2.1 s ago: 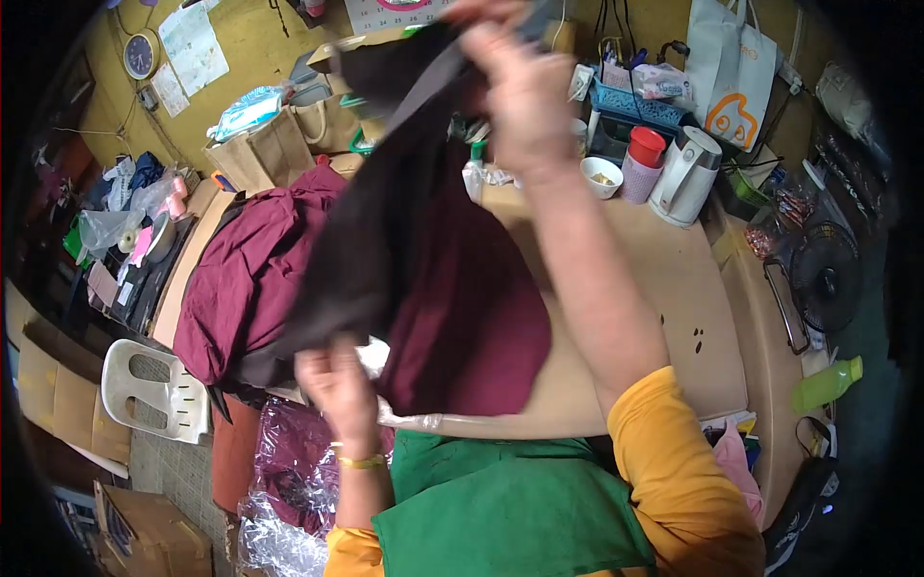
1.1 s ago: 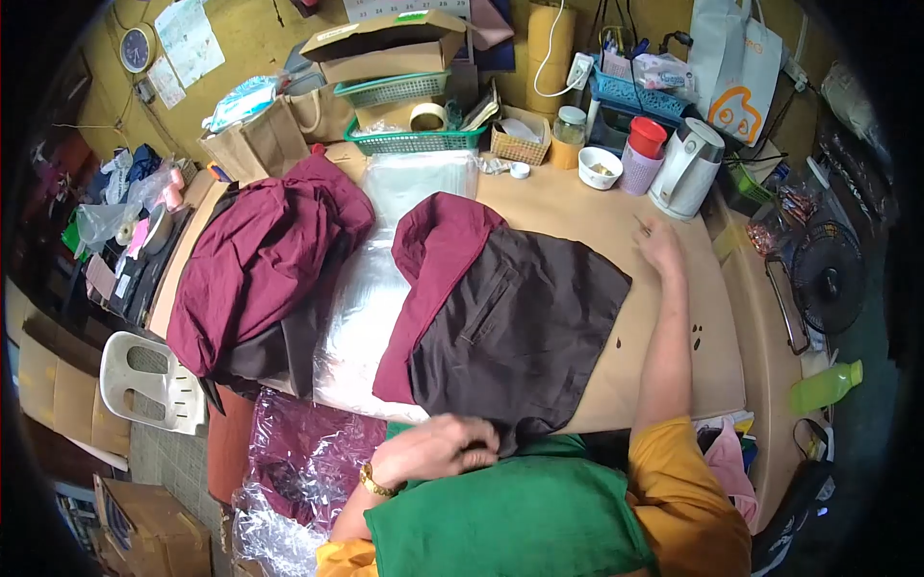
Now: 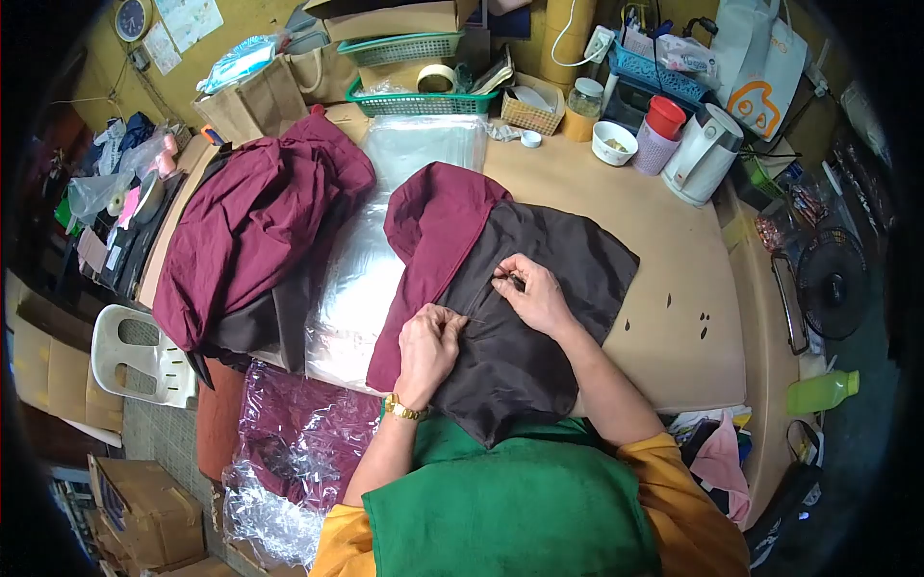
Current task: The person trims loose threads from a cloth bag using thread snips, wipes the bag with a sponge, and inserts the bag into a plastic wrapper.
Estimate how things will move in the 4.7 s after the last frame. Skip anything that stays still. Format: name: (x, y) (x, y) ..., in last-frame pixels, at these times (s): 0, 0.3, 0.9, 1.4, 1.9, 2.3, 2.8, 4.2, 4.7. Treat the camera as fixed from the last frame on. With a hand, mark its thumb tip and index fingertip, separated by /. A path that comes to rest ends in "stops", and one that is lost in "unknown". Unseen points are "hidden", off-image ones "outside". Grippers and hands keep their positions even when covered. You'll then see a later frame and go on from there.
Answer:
maroon cloth shoulder bag with dark lining: (491, 296) (481, 289) (485, 287) (485, 287) (466, 289) (452, 281) (359, 149) (437, 287) (451, 286)
black thread snips: (508, 280) (483, 317) (482, 318) (595, 190) stops
left hand: (460, 319)/(454, 324) (453, 311)/(453, 324) (412, 317)/(416, 325) (379, 456)/(355, 417) (469, 374)/(469, 370) (492, 450)/(509, 429) (410, 283)/(391, 255) (379, 268)/(385, 233) (485, 343)/(465, 317)
right hand: (495, 282)/(503, 274) (488, 329)/(495, 309) (488, 319)/(499, 303) (594, 201)/(605, 191) (538, 352)/(538, 310) (487, 266)/(474, 255) (709, 66)/(659, 1) (531, 361)/(527, 320) (533, 362)/(541, 344)

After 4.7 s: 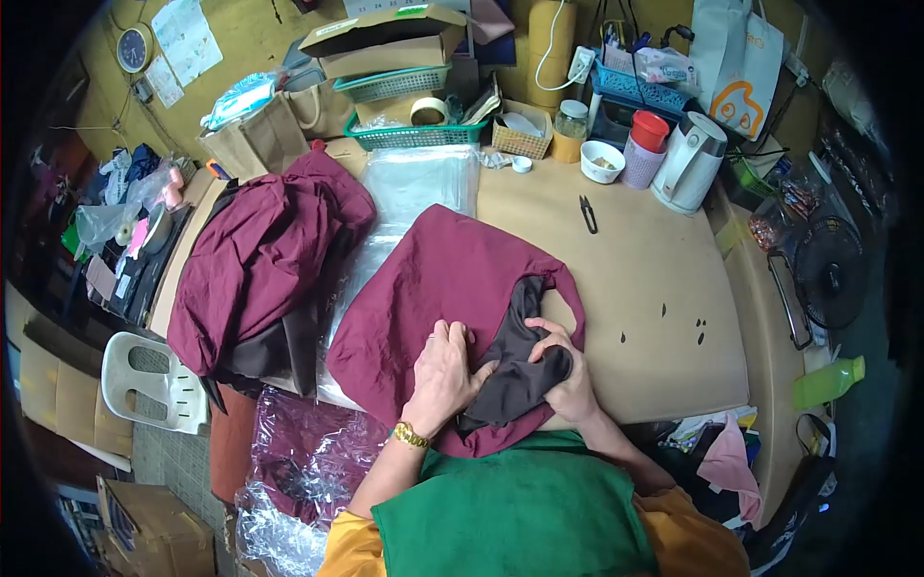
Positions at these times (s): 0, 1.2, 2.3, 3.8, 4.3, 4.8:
maroon cloth shoulder bag with dark lining: (448, 310) (489, 284) (512, 283) (527, 340) (512, 323) (469, 270)
left hand: (484, 362)/(464, 339) (552, 418)/(554, 403) (486, 398)/(508, 386) (443, 314)/(451, 312) (405, 320)/(398, 317) (481, 360)/(468, 329)
right hand: (529, 378)/(535, 360) (493, 296)/(493, 262) (520, 325)/(519, 301) (480, 375)/(470, 345) (477, 373)/(466, 345) (533, 321)/(556, 311)

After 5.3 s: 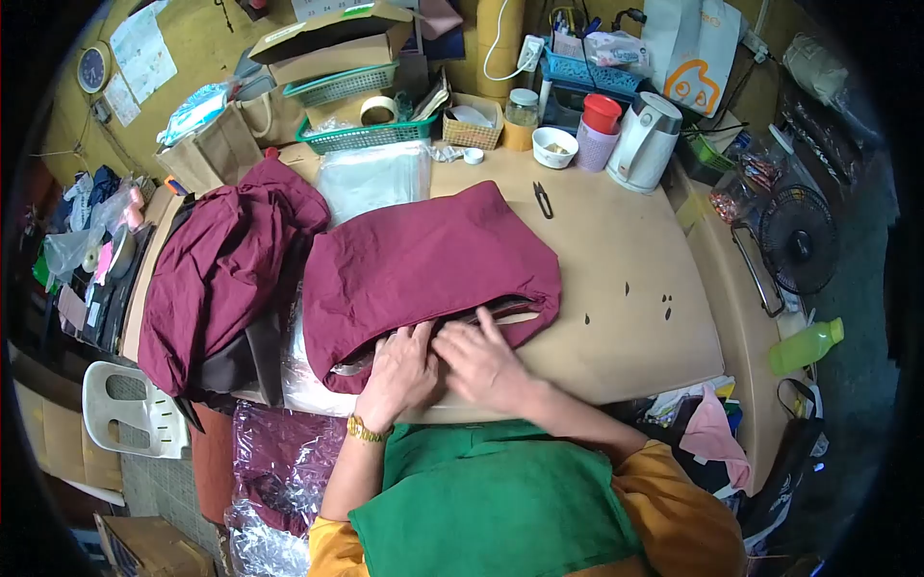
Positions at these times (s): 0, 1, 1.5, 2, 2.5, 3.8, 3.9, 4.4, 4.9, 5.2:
maroon cloth shoulder bag with dark lining: (429, 267) (436, 266) (448, 267) (450, 267) (447, 271) (418, 282) (420, 285) (443, 284) (444, 296) (420, 272)
left hand: (426, 348)/(415, 316) (381, 370)/(364, 354) (410, 367)/(396, 373) (419, 376)/(402, 381) (434, 386)/(401, 384) (485, 305)/(451, 308) (487, 314)/(460, 311) (477, 356)/(435, 343) (431, 379)/(419, 382) (456, 342)/(442, 327)
right hand: (449, 374)/(443, 344) (493, 325)/(496, 303) (425, 374)/(422, 363) (429, 365)/(427, 364) (426, 368)/(435, 369) (466, 328)/(480, 326) (464, 331)/(478, 331) (473, 325)/(488, 322) (563, 264)/(577, 267) (558, 270)/(564, 273)

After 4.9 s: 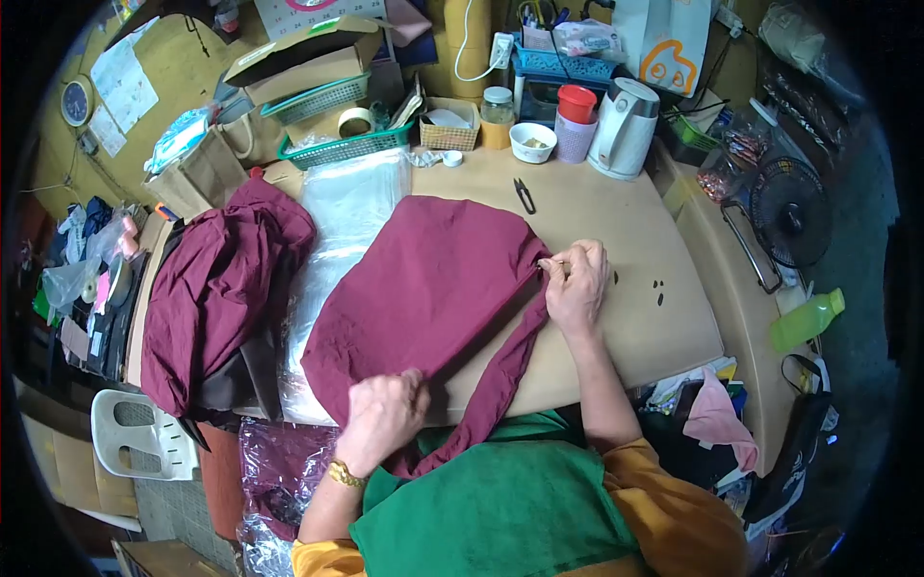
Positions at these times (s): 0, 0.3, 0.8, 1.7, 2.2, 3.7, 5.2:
maroon cloth shoulder bag with dark lining: (426, 300) (400, 279) (399, 282) (394, 283) (396, 282) (407, 278) (413, 276)
left hand: (419, 383)/(407, 386) (441, 345)/(426, 331) (491, 324)/(474, 298) (453, 293)/(437, 317) (477, 275)/(464, 296) (461, 309)/(450, 325) (456, 318)/(440, 334)
right hand: (544, 259)/(558, 261) (542, 264)/(549, 267) (505, 294)/(497, 309) (485, 314)/(471, 326) (504, 287)/(489, 295) (485, 309)/(474, 295) (473, 323)/(460, 303)

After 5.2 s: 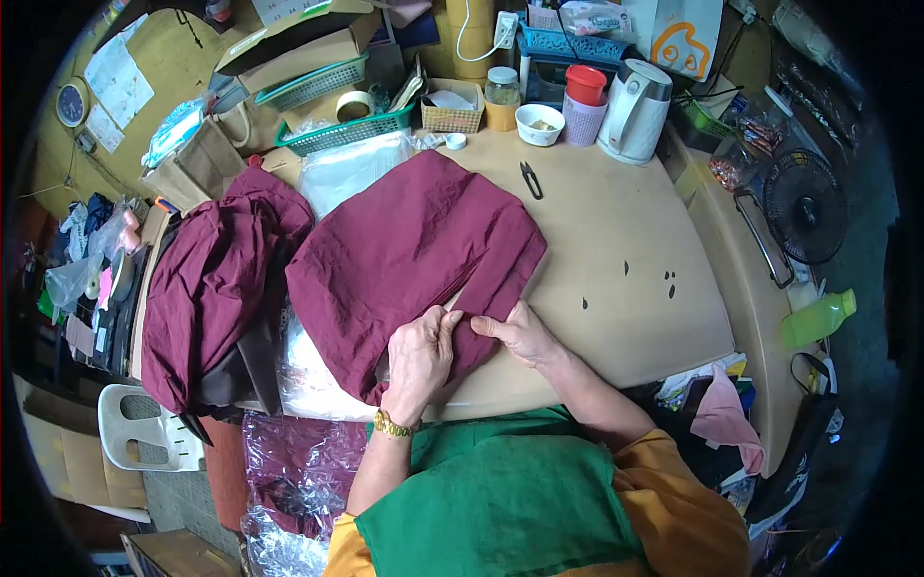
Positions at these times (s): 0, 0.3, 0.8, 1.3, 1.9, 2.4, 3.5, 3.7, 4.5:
maroon cloth shoulder bag with dark lining: (411, 267) (414, 264) (400, 259) (387, 250) (388, 254) (389, 253) (390, 252) (394, 252) (388, 256)
left hand: (457, 312)/(440, 329) (453, 309)/(439, 317) (433, 333)/(428, 329) (352, 340)/(367, 320) (385, 354)/(394, 355) (409, 352)/(411, 351) (342, 349)/(356, 333) (360, 347)/(375, 339) (380, 357)/(401, 348)
right hand: (474, 317)/(462, 294) (470, 315)/(463, 301) (438, 350)/(436, 322) (459, 290)/(470, 289) (408, 304)/(425, 309) (400, 326)/(409, 327) (414, 332)/(445, 318) (441, 329)/(463, 301) (369, 332)/(388, 322)

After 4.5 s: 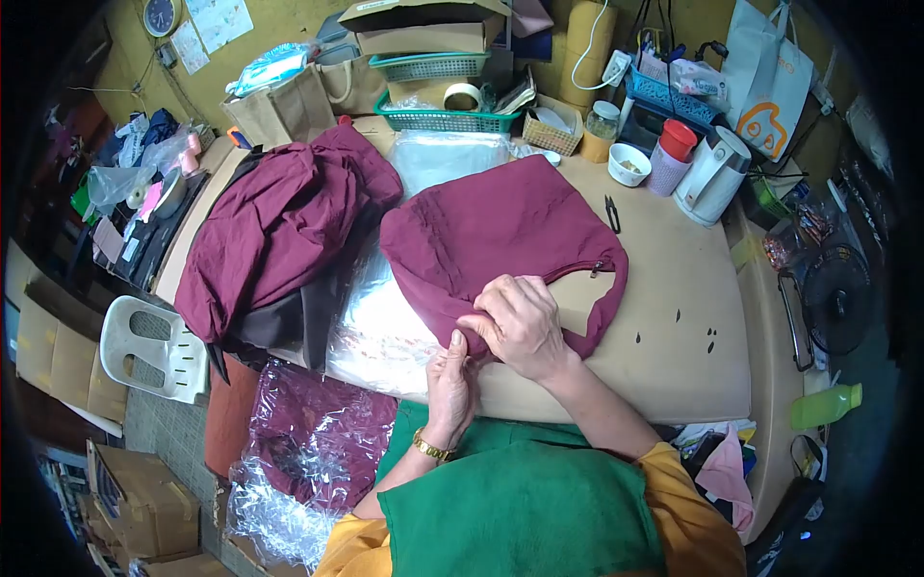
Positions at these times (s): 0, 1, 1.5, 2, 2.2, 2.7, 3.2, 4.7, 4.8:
maroon cloth shoulder bag with dark lining: (498, 245) (502, 247) (503, 246) (488, 263) (528, 278) (529, 324) (535, 319) (534, 282) (535, 281)
left hand: (459, 338)/(479, 335) (473, 344)/(477, 349) (458, 349)/(460, 355) (381, 331)/(397, 327) (354, 350)/(352, 341) (415, 288)/(397, 259) (474, 237)/(470, 232) (431, 350)/(414, 329) (442, 349)/(432, 314)
right hand: (466, 310)/(487, 305) (470, 313)/(486, 317) (493, 291)/(505, 300) (547, 306)/(558, 306) (590, 315)/(604, 312) (641, 274)/(648, 256) (631, 282)/(631, 286) (647, 329)/(649, 313) (644, 324)/(650, 303)

